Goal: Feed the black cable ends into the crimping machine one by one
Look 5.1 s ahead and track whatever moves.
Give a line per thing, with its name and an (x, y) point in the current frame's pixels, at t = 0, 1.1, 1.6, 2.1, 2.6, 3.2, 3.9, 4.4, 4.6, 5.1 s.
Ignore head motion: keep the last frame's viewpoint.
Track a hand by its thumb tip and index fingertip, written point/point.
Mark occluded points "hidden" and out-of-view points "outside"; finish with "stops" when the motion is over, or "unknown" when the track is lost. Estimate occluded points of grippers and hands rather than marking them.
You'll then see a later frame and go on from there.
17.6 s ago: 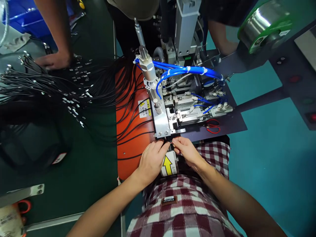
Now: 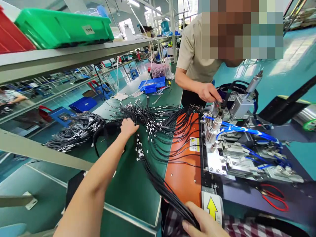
bundle of black cables: (152, 175) (128, 166) (131, 171) stops
single black cable: hidden hidden hidden (173, 177) (179, 181) (177, 179) (178, 180) (179, 180) (176, 181) (175, 181)
left hand: (143, 121)/(141, 118) (152, 174)/(151, 175) (167, 199)/(166, 201) (200, 195)/(202, 189) (213, 195)/(215, 200) (210, 191)/(210, 193) (211, 192)/(209, 192) (210, 185)/(210, 191) stops

